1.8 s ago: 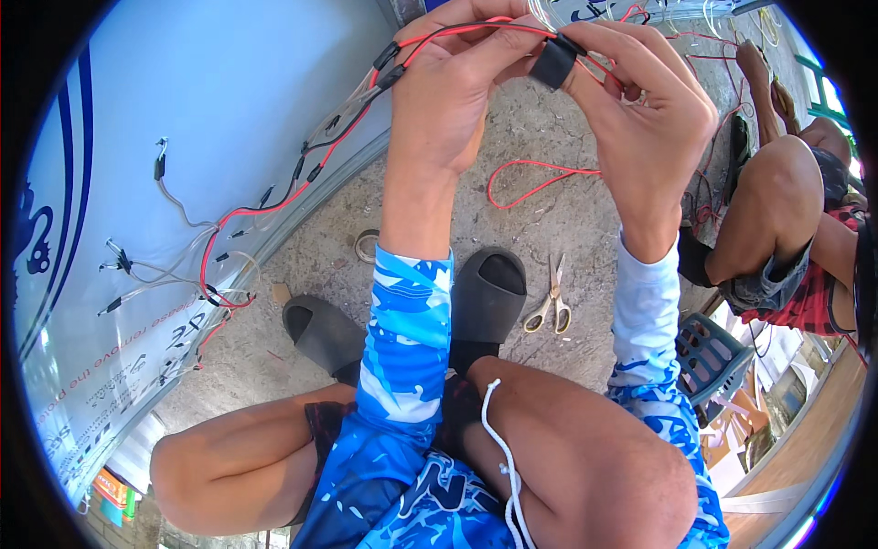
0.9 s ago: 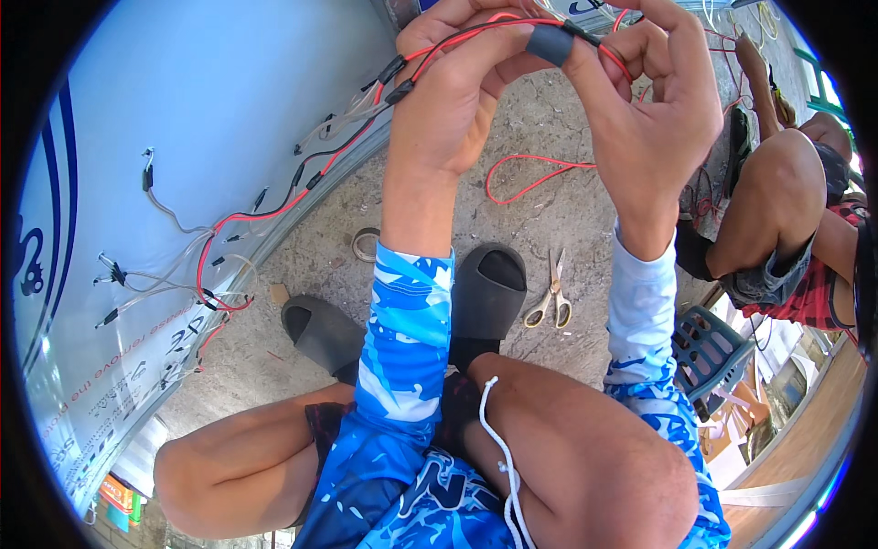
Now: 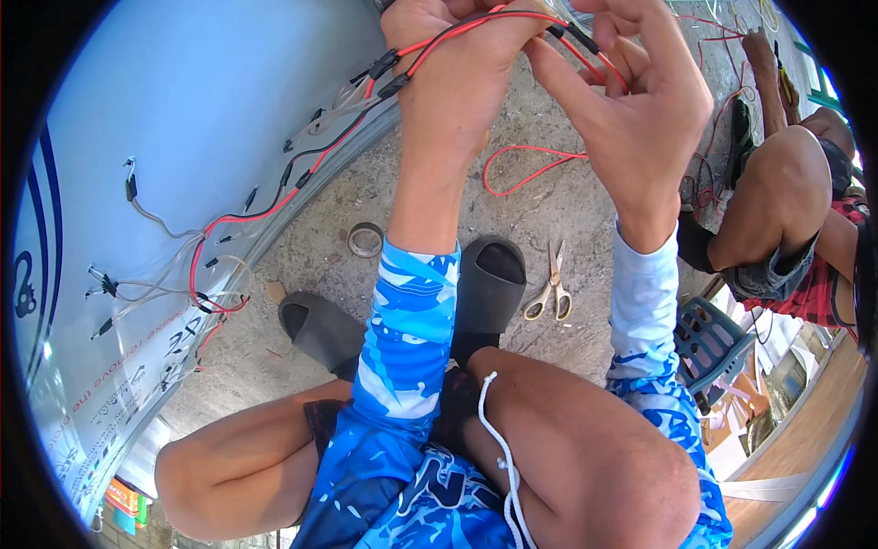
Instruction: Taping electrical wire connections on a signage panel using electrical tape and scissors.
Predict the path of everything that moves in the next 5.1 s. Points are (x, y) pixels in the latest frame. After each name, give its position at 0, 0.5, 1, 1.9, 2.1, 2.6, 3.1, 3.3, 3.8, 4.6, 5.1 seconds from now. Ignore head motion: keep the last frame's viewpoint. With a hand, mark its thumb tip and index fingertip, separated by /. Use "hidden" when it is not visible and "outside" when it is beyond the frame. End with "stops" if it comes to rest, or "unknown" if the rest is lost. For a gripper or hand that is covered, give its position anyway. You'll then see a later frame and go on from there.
red and black wire harness: (480, 19) (491, 34) (488, 40) (482, 27) (480, 26) (478, 39) (455, 32) (457, 24) (450, 23) (434, 17) (448, 28)
strip of black tape: hidden hidden hidden (527, 39) (525, 40) (520, 46) (513, 43) (515, 38) (510, 41) (511, 33) (527, 30)
left hand: (537, 2)/outside (536, 27)/(545, 8) (541, 35)/(542, 28) (519, 56)/(510, 56) (517, 62)/(504, 58) (509, 61)/(495, 52) (494, 59)/(488, 44) (488, 56)/(488, 32) (497, 58)/(490, 43) (481, 44)/(469, 30) (527, 37)/(515, 19)
right hand: (558, 27)/(596, 25) (563, 33)/(577, 11) (557, 34)/(571, 17) (552, 20)/(557, 3) (547, 21)/(556, 11) (557, 33)/(559, 12) (562, 33)/(548, 7) (565, 27)/(537, 7) (533, 23)/(513, 26) (525, 10)/(521, 12) (545, 62)/(522, 10)

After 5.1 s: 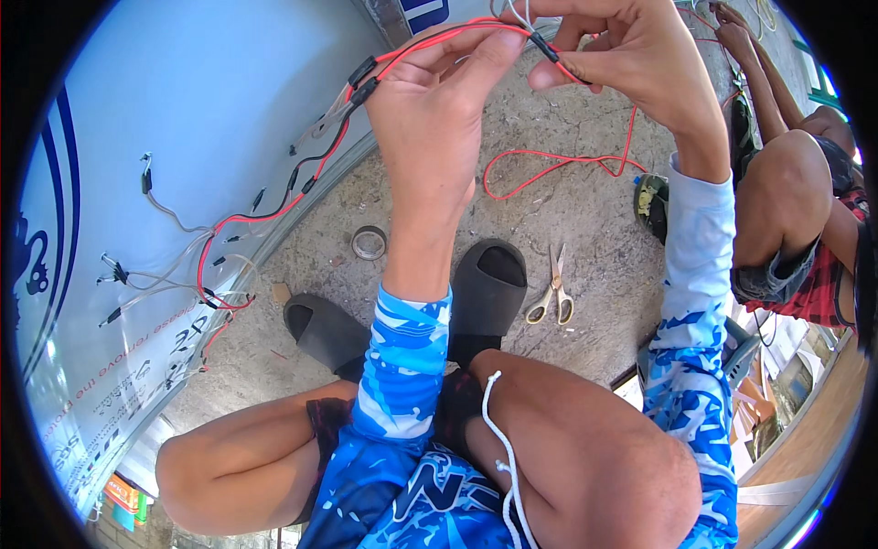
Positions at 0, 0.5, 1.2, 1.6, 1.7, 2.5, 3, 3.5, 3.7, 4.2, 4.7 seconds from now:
red and black wire harness: (442, 34) (455, 28) (447, 18) (429, 22) (428, 22) (402, 21) (375, 28) (367, 26) (369, 23) (375, 21) outside
strip of black tape: (517, 34) (532, 31) hidden hidden hidden (520, 28) (501, 28) (480, 28) (486, 32) hidden hidden
left hand: (516, 40)/(506, 24) (564, 53)/(554, 25) (517, 32)/outside (507, 15)/outside (502, 12)/outside (491, 15)/outside (470, 14)/outside (456, 8)/outside (465, 3)/outside (486, 2)/outside (525, 15)/outside
right hand: (534, 64)/(511, 15) (543, 29)/outside (538, 4)/(539, 29) (531, 11)/(537, 31) (529, 9)/(536, 30) (521, 15)/(493, 15) (496, 14)/(489, 27) (501, 8)/(495, 27) (493, 14)/(492, 33) (502, 40)/(512, 21) (518, 35)/(524, 23)

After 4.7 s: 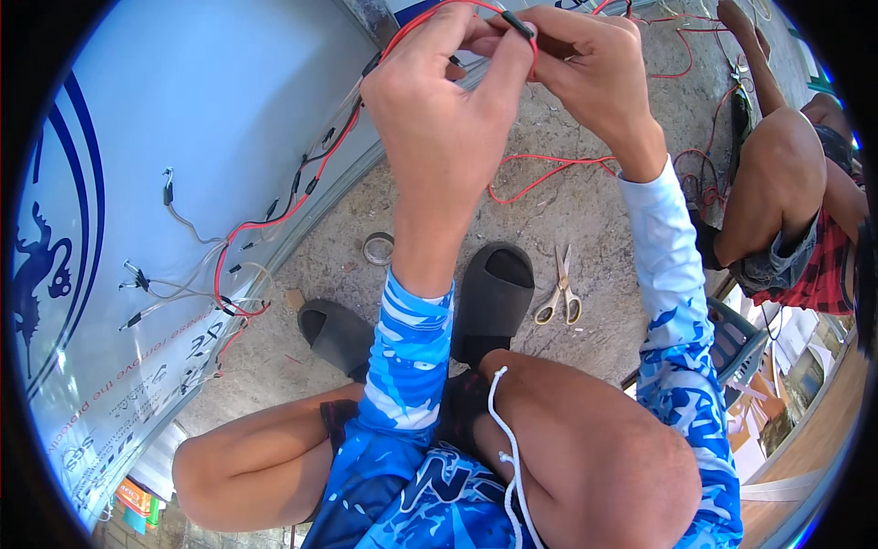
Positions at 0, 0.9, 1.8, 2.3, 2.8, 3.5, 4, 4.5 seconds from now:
red and black wire harness: (418, 18) (397, 24) (364, 40) (351, 50) (350, 48) (347, 153) (357, 38) (364, 32)
left hand: (507, 31)/outside (460, 31)/outside (462, 32)/outside (449, 35)/outside (465, 33)/outside (438, 18)/outside (444, 17)/outside (452, 15)/outside
right hand: (504, 48)/(509, 36) (496, 13)/(495, 43) (490, 9)/(485, 26) (478, 38)/(475, 40) (487, 20)/(479, 36) (471, 39)/(468, 22) (479, 6)/(481, 34) (481, 25)/(490, 59)

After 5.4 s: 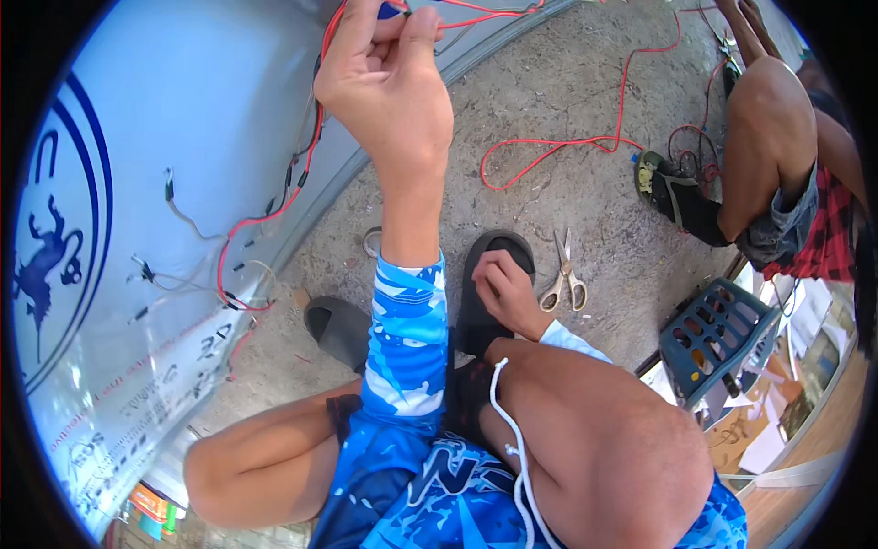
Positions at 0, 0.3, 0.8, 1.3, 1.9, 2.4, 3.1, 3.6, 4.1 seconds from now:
red and black wire harness: (339, 19) (404, 10) (446, 28) (455, 26) stops
black electrical tape roll: (373, 242) (373, 242) (373, 242) (373, 242) (373, 242) (373, 242) (606, 152) (722, 170) (780, 249)
left hand: (416, 12)/outside (420, 23)/outside (427, 64)/(419, 34) (478, 167)/(492, 167) (378, 194)/(406, 187) (349, 257)/(352, 236) (592, 160)/(598, 143) (679, 187)/(691, 167) (799, 247)/(773, 170)
right hand: (484, 279)/(484, 273) (482, 279)/(486, 270) (475, 284)/(480, 275) (471, 289)/(475, 278) (461, 284)/(468, 270) (545, 249)/(550, 246) (628, 158)/(626, 141) (721, 186)/(734, 173) (774, 284)/(791, 236)

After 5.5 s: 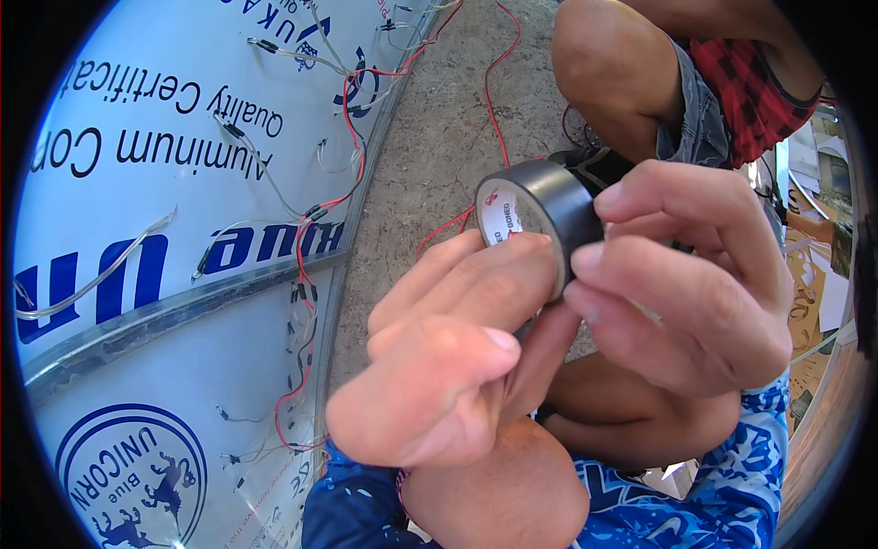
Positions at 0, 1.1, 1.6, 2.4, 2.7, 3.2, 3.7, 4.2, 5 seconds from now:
black electrical tape roll: (538, 226) (527, 227) (531, 218) (541, 218) (519, 199) (547, 219) (523, 217) (561, 209) hidden
left hand: (560, 271)/(458, 308) (559, 261)/(481, 283) (572, 265)/(502, 277) (568, 267)/(527, 247) (539, 266)/(466, 222) (575, 274)/(514, 219) (571, 270)/(500, 250) (591, 283)/(551, 277) (738, 242)/(748, 127)
right hand: (571, 264)/(583, 217) (561, 276)/(599, 228) (586, 244)/(611, 196) (604, 213)/(605, 201) (590, 221)/(619, 154) (581, 229)/(602, 191) (594, 239)/(623, 160) (606, 187)/(604, 167) (791, 288)/(795, 288)

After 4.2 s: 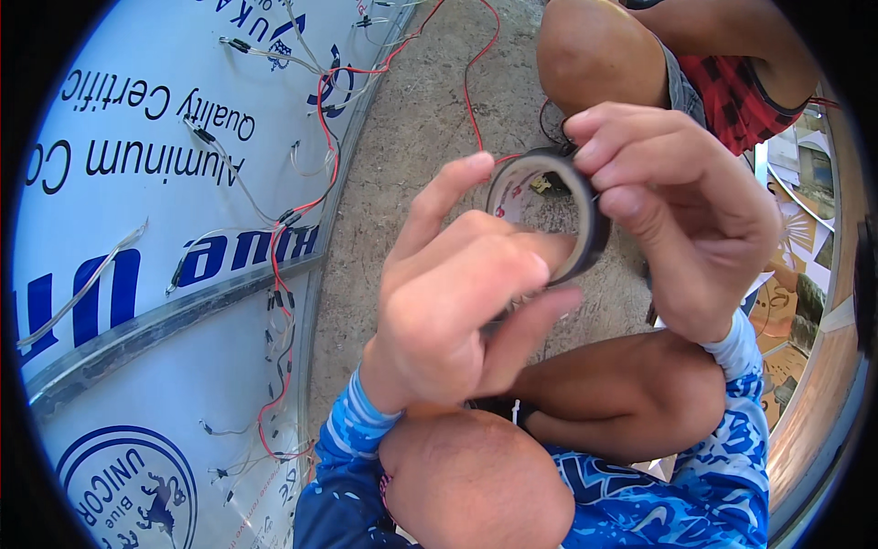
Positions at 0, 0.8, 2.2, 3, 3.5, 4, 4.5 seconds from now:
black electrical tape roll: (547, 217) hidden hidden (605, 405) (594, 377) (613, 381) (659, 343)
cream-handled scissors: (543, 305) (543, 305) (543, 305) (543, 305) (587, 295) (640, 296) (621, 479)
strip of black tape: hidden hidden hidden (676, 412) (652, 413) (674, 400) (711, 372)
left hand: (576, 289)/(538, 286) (720, 246)/(735, 135) (704, 430)/(742, 377) (583, 429)/(605, 376) (596, 420)/(591, 382) (630, 384)/(634, 373) (675, 357)/(667, 345)
right hand: (596, 197)/(594, 177) (772, 290)/(777, 290) (702, 385)/(694, 370) (576, 360)/(603, 317) (582, 371)/(589, 338) (623, 379)/(617, 364) outside/(570, 500)

